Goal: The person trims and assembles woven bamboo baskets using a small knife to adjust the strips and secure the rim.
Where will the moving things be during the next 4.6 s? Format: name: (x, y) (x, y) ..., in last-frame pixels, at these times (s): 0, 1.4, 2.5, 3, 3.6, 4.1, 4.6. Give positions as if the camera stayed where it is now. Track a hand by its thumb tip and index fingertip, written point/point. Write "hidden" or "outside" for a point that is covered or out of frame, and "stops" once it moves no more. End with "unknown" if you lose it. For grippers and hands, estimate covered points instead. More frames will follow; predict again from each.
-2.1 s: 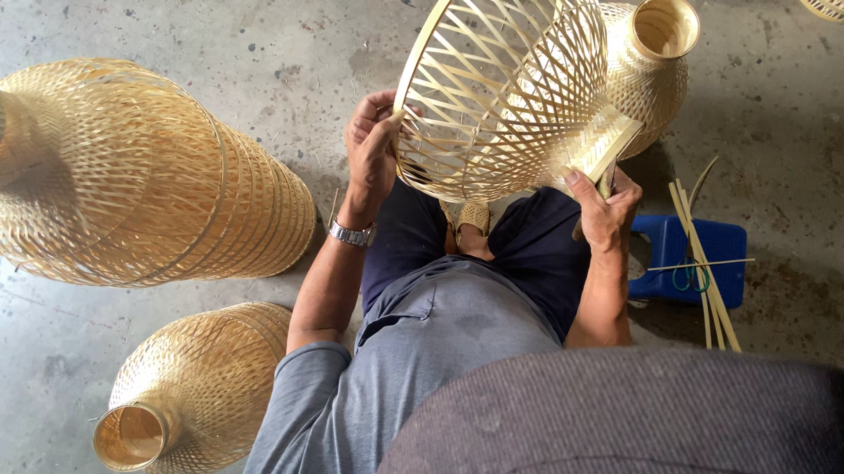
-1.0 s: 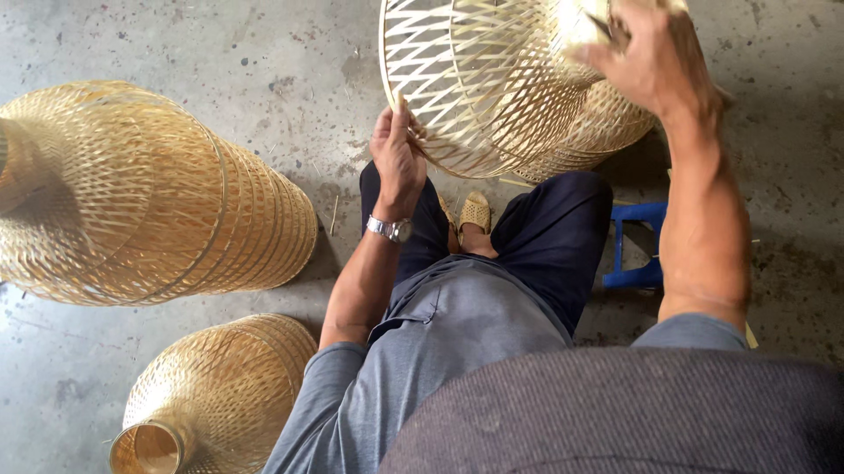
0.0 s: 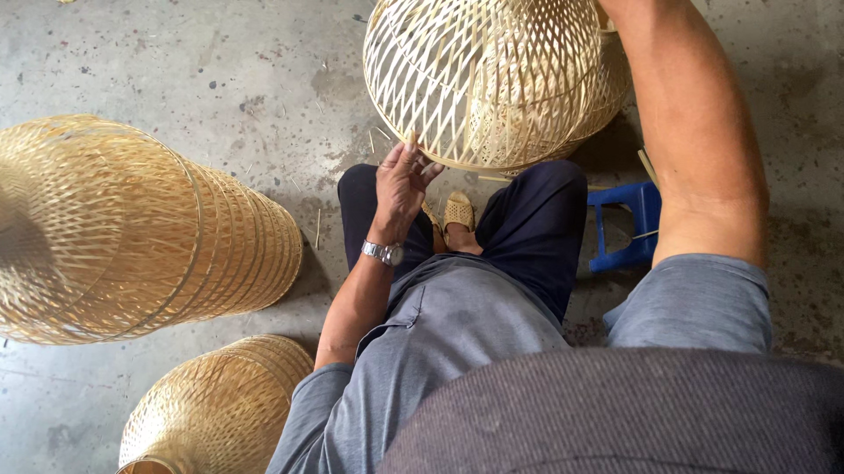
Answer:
open-weave bamboo basket: (481, 68) (495, 67) (429, 67) (443, 80) (437, 103) (434, 106) (427, 107)
small wooden-handled knife: hidden hidden (561, 6) (585, 11) (572, 39) (567, 45) (564, 49)
left hand: (410, 143)/(419, 136) (472, 140)/(457, 104) (351, 126)/(365, 119) (353, 142)/(394, 101) (359, 144)/(413, 100) (359, 155)/(411, 110) (355, 162)/(398, 108)
right hand: (563, 1)/(585, 3) (561, 20)/(583, 7) (530, 19)/(552, 11) (550, 25)/(569, 23) (535, 45)/(546, 57) (530, 53)/(541, 63) (526, 54)/(537, 64)

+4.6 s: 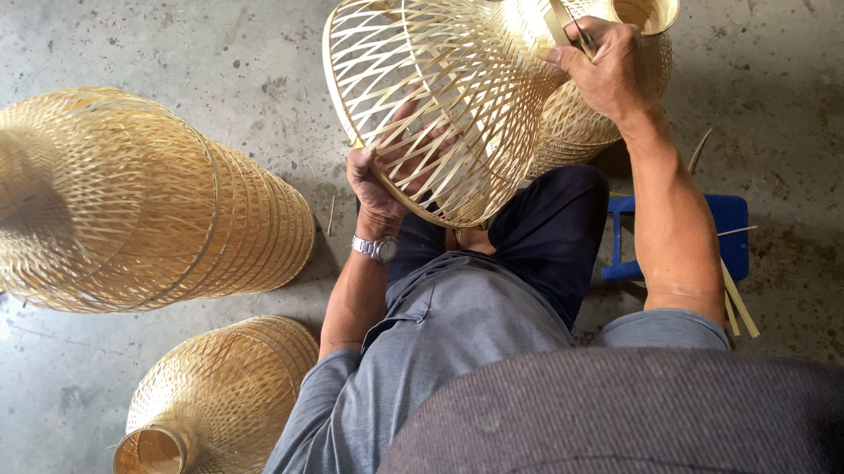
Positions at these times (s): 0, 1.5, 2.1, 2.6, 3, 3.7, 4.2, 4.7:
open-weave bamboo basket: (446, 99) (449, 70) (460, 76) (468, 69) (478, 60) (490, 74) (459, 79) (438, 58)
small wooden-handled knife: (588, 45) (573, 105) (584, 98) (590, 98) (605, 82) hidden hidden hidden
left hand: (370, 150)/(416, 98) (343, 118)/(358, 119) (372, 88)/(369, 76) (380, 111)/(375, 95) (368, 110)/(381, 99) (390, 137)/(406, 124) (427, 156)/(434, 151) (372, 128)/(383, 112)
right hand: (549, 48)/(560, 59) (536, 112)/(569, 122) (558, 83)/(580, 102) (556, 83)/(584, 109) (574, 70)/(595, 95) (583, 3)/(607, 15) unknown

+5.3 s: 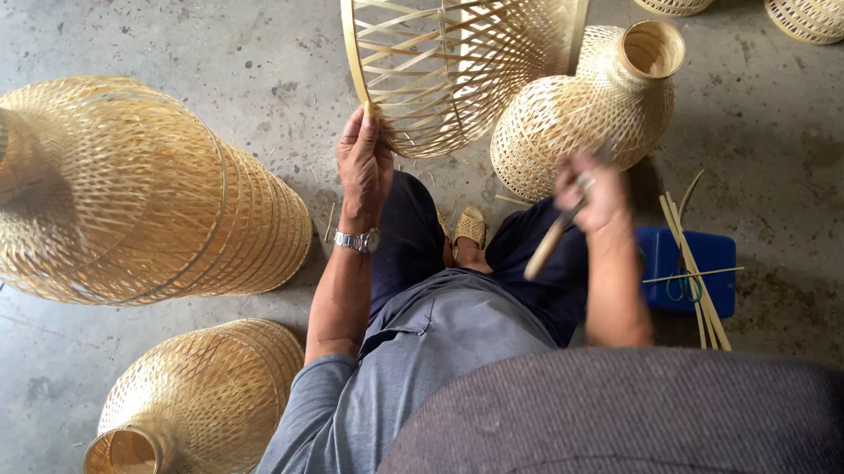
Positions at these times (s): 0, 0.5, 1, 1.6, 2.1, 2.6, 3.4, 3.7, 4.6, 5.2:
open-weave bamboo basket: (455, 59) (461, 66) (481, 79) (512, 87) (505, 73) (509, 61) (503, 57) (508, 61) (478, 70) (492, 68)
small wooden-handled knife: (567, 215) (552, 205) (598, 125) (594, 197) (549, 226) (504, 164) (492, 161) (492, 155) (536, 181) (459, 176)
left hand: (367, 118)/(372, 103) (382, 131)/(387, 115) (394, 150)/(403, 137) (414, 103)/(420, 90) (414, 92)/(420, 82) (398, 87)/(410, 76) (399, 95)/(413, 89) (408, 99)/(421, 95) (425, 95)/(433, 85) (423, 104)/(434, 89)
right hand: (582, 152)/(573, 161) (557, 141)/(538, 149) (576, 75)/(590, 76) (612, 142)/(602, 145) (568, 182)/(544, 176) (483, 157)/(522, 102) (468, 149)/(502, 89) (464, 149)/(493, 96) (498, 127)/(498, 84) (412, 186)/(402, 138)

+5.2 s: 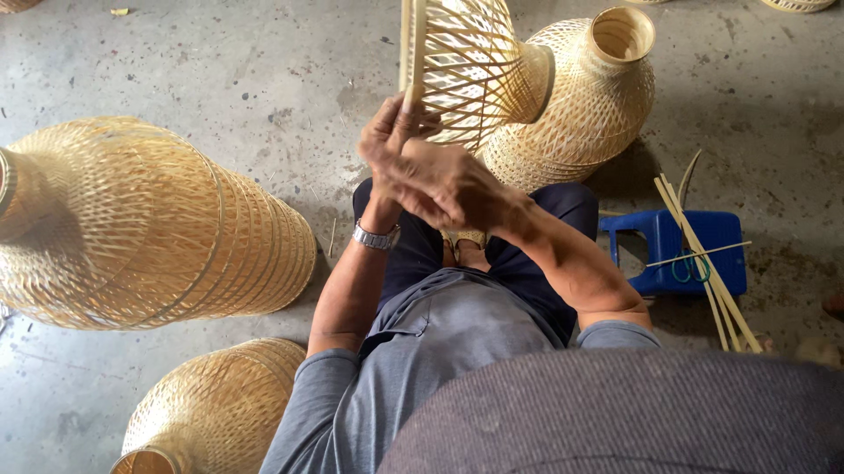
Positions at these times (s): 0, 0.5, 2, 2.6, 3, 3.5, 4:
open-weave bamboo basket: (468, 68) (506, 79) (461, 64) (467, 60) (461, 57) (464, 59) (482, 61)
small wooden-handled knife: (442, 171) (443, 141) (492, 151) (470, 136) (454, 136) (619, 121) (616, 151)
left hand: (406, 108)/(415, 93) (406, 106)/(414, 88) (326, 93)/(335, 79) (333, 97)/(343, 83) (333, 97)/(344, 84) (337, 97)/(351, 87) (354, 97)/(369, 92)
right hand: (398, 185)/(384, 139) (435, 144)/(449, 76) (475, 151)/(509, 92) (440, 130)/(450, 113) (434, 129)/(437, 107) (590, 88)/(615, 63) (589, 93)/(608, 118)

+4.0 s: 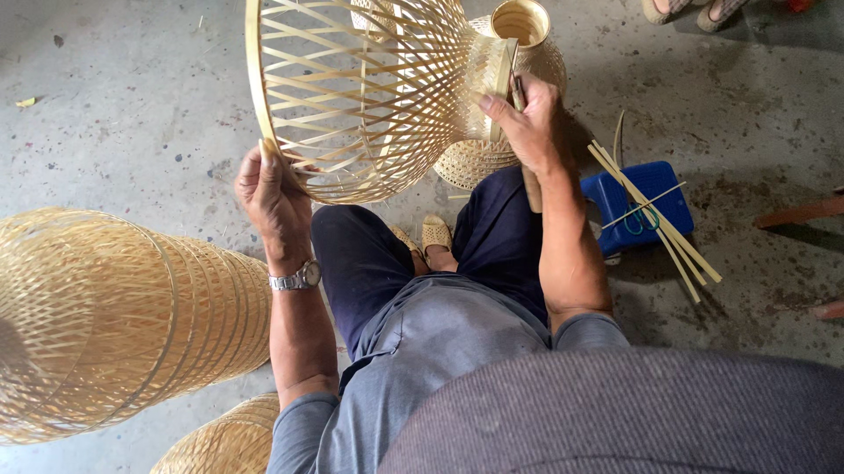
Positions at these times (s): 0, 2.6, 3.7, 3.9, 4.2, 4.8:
open-weave bamboo basket: (376, 90) (379, 105) (384, 97) (382, 97) (388, 89) (395, 92)
small wooden-handled knife: (525, 138) (461, 25) (501, 145) (504, 148) (501, 146) (505, 157)
left hand: (264, 153)/(277, 144) (306, 160)/(315, 154) (287, 149)/(289, 143) (288, 156)/(291, 149) (294, 159)/(298, 149) (296, 153)/(294, 143)
right hand: (483, 93)/(509, 110) (436, 41)/(445, 36) (471, 143)/(486, 143) (470, 138)/(489, 145) (479, 114)/(486, 125) (482, 132)/(487, 144)

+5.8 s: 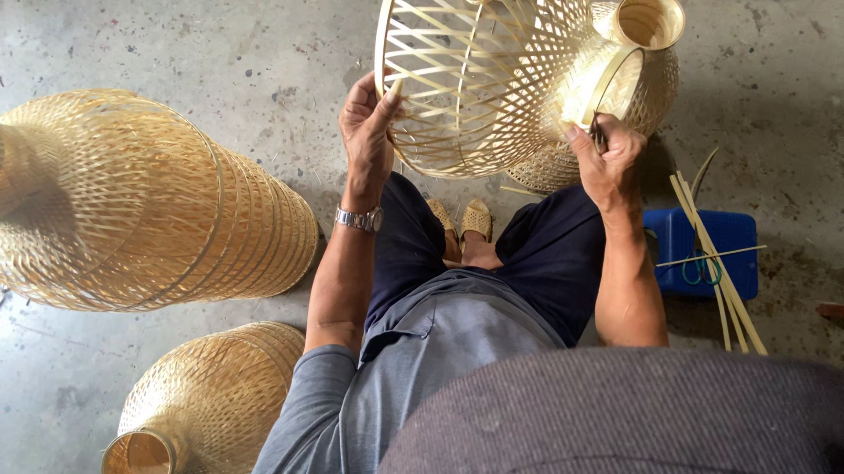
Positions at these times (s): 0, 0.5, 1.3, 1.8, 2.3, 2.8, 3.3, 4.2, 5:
open-weave bamboo basket: (491, 76) (496, 72) (489, 89) (492, 87) (495, 82) (496, 92) (505, 94) (498, 96) (489, 92)
small wooden-handled knife: (600, 142) (594, 152) (587, 179) (606, 160) (603, 163) (599, 152) (598, 146) stops
left hand: (393, 96)/(388, 72) (352, 81)/(377, 63) (380, 84)/(384, 71) (387, 96)/(383, 72) (387, 90)/(389, 74) (440, 121)/(412, 91) (460, 137)/(447, 111) (462, 138)/(451, 119) (368, 105)/(349, 75)
right hand: (569, 127)/(582, 145) (568, 133)/(590, 164) (558, 156)/(581, 174) (564, 147)/(582, 160) (567, 144)/(571, 151) (565, 135)/(590, 159) (563, 132)/(591, 151) (562, 129)/(583, 143) (558, 130)/(579, 146)

